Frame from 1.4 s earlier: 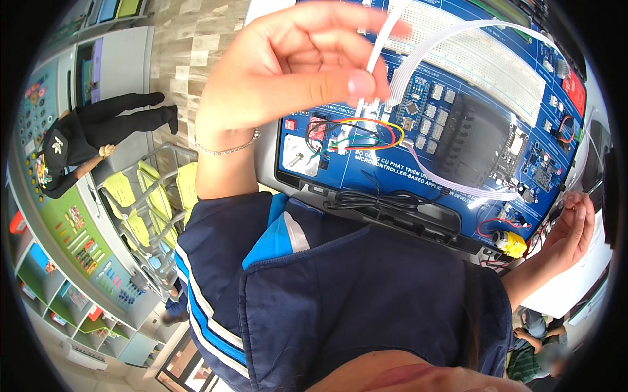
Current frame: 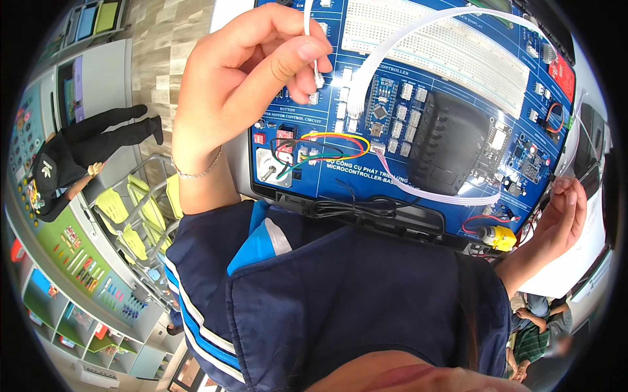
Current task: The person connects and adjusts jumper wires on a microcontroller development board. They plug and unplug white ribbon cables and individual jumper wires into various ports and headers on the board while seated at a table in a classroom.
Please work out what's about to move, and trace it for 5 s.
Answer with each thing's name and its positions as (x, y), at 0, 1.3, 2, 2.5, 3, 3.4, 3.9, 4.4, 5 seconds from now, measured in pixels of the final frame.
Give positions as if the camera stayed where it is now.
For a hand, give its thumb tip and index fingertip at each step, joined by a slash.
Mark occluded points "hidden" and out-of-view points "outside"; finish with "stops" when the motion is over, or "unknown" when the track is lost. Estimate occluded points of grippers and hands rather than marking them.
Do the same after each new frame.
narrow white ribbon cable: (308, 14) (326, 17) (326, 15) (323, 15) (326, 21) (356, 16) (325, 30) (320, 23) (287, 24)
pale lilac-white ribbon cable: (589, 142) (586, 132) (583, 131) (582, 129) stops
left hand: (304, 50)/(318, 52) (315, 77)/(319, 63) (316, 78)/(318, 69) (319, 82)/(316, 74) (332, 88)/(328, 72) (337, 89)/(333, 83) (305, 90)/(331, 86) (288, 69)/(325, 69) (310, 81)/(324, 64)
right hand: (571, 198)/(571, 180) (575, 189)/(574, 171) (574, 180)/(573, 165) (573, 181)/(573, 164) (575, 178)/(574, 163) (575, 173)/(575, 158) (574, 171)/(575, 154) (572, 170)/(573, 153) (570, 165)/(573, 148)

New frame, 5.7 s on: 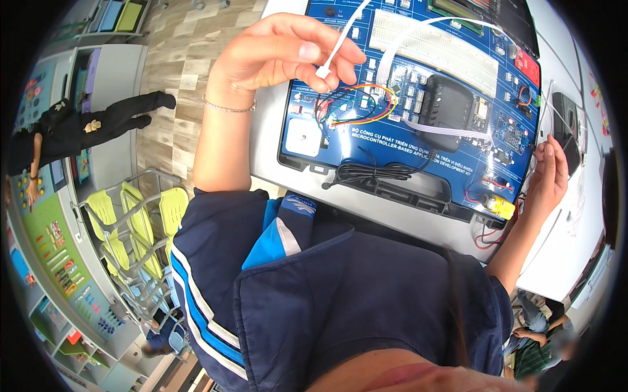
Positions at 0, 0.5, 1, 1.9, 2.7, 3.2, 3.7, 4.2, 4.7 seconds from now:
narrow white ribbon cable: (351, 22) (344, 17) (352, 18) (375, 27) (387, 26) (392, 17) stops
pale lilac-white ribbon cable: (555, 112) (556, 111) (556, 113) (556, 111) (556, 112) (551, 167) (542, 137) (566, 125) (587, 164)
left hand: (310, 48)/(355, 56) (339, 55)/(346, 54) (346, 57)/(352, 56) (358, 77)/(358, 71) (361, 73)/(364, 66) (348, 70)/(353, 64) (335, 23)/(339, 13) (330, 8)/(333, 2) outside
right hand: (548, 150)/(549, 137) (549, 149)/(550, 136) (549, 151)/(548, 138) (548, 150)/(547, 138) (551, 151)/(551, 136) (563, 157)/(564, 146) (543, 85)/(549, 91) unknown

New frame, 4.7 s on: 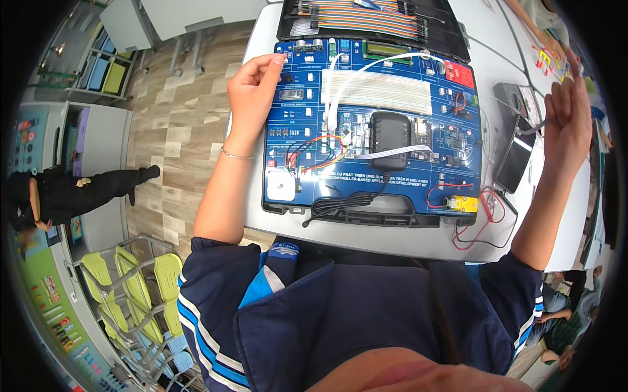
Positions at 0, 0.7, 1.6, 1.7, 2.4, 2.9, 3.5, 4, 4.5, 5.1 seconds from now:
pale lilac-white ribbon cable: (530, 129) (488, 110) (402, 97) (401, 95) (477, 92) (512, 128) (511, 155) stops
thin white ribbon cable: hidden hidden hidden hidden hidden hidden (499, 102) (492, 69) (544, 111) (547, 128)
left hand: (280, 59)/(282, 55) (344, 131)/(341, 116) (286, 84)/(285, 79) (279, 79)/(280, 75) (254, 68)/(265, 63) (243, 68)/(255, 63) (242, 65)/(252, 61) (250, 62)/(259, 59) (275, 72)/(275, 58) (252, 68)/(253, 56)
right hand: (574, 79)/(560, 49) (380, 126)/(358, 98) (391, 119)/(373, 100) (392, 117)/(375, 98) (546, 61)/(516, 34) (508, 89)/(500, 86) (520, 114)/(520, 103) (527, 79)/(527, 74) (495, 51)/(478, 40) (505, 77)/(502, 74)

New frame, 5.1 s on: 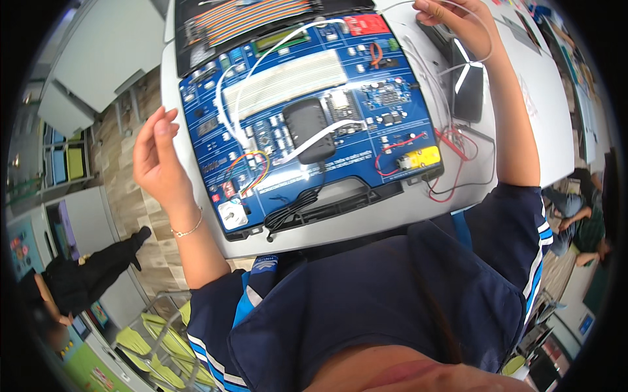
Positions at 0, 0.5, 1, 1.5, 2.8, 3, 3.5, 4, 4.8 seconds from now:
thin white ribbon cable: (489, 39) (460, 62) (461, 80) (472, 76) (448, 8) (265, 40) (256, 78) (227, 81) hidden
left hand: (160, 123)/(159, 110) (160, 120)/(164, 106) (160, 119)/(165, 106) (160, 118)/(165, 105) (182, 107)/(179, 91) (207, 107)/(199, 86) (233, 108)/(221, 89) (209, 105)/(206, 90) (176, 87)/(185, 76)
right hand: (418, 4)/(415, 3) (419, 45)/(417, 38) (420, 54)/(422, 48) (432, 49)/(431, 36) outside (289, 47)/(247, 21) (245, 94)/(219, 84) (229, 75)/(216, 67) (238, 60)/(246, 51)

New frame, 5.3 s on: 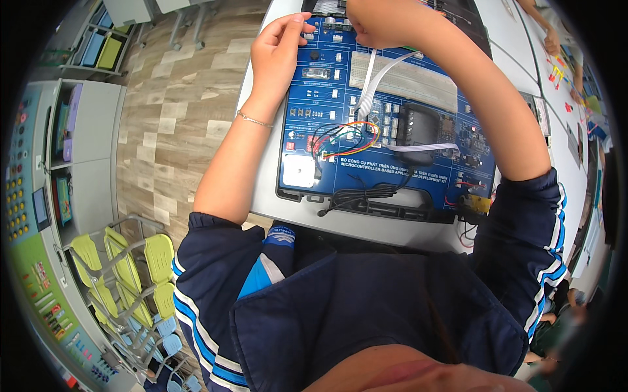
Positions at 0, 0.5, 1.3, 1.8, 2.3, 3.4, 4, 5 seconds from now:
thin white ribbon cable: hidden (416, 45) (421, 65) (431, 67) (433, 62) hidden (439, 70) (434, 57)
right hand: (365, 37)/(371, 30) (444, 67)/(441, 66) (438, 116)/(434, 103) (432, 119)/(429, 102) (436, 121)/(434, 104) unknown

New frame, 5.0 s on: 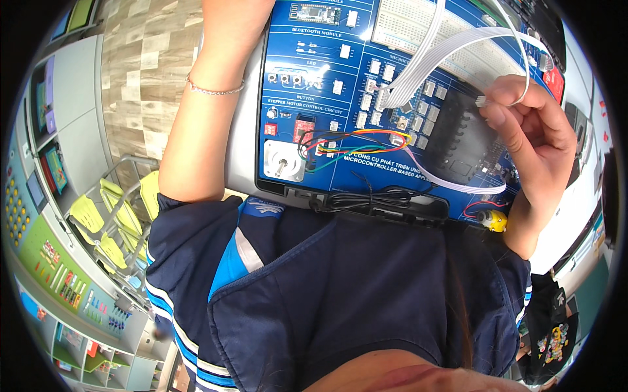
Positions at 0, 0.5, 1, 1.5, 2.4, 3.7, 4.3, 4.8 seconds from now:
thin white ribbon cable: (516, 34) (527, 46) (530, 49) (528, 56) (522, 54) (504, 18) stops

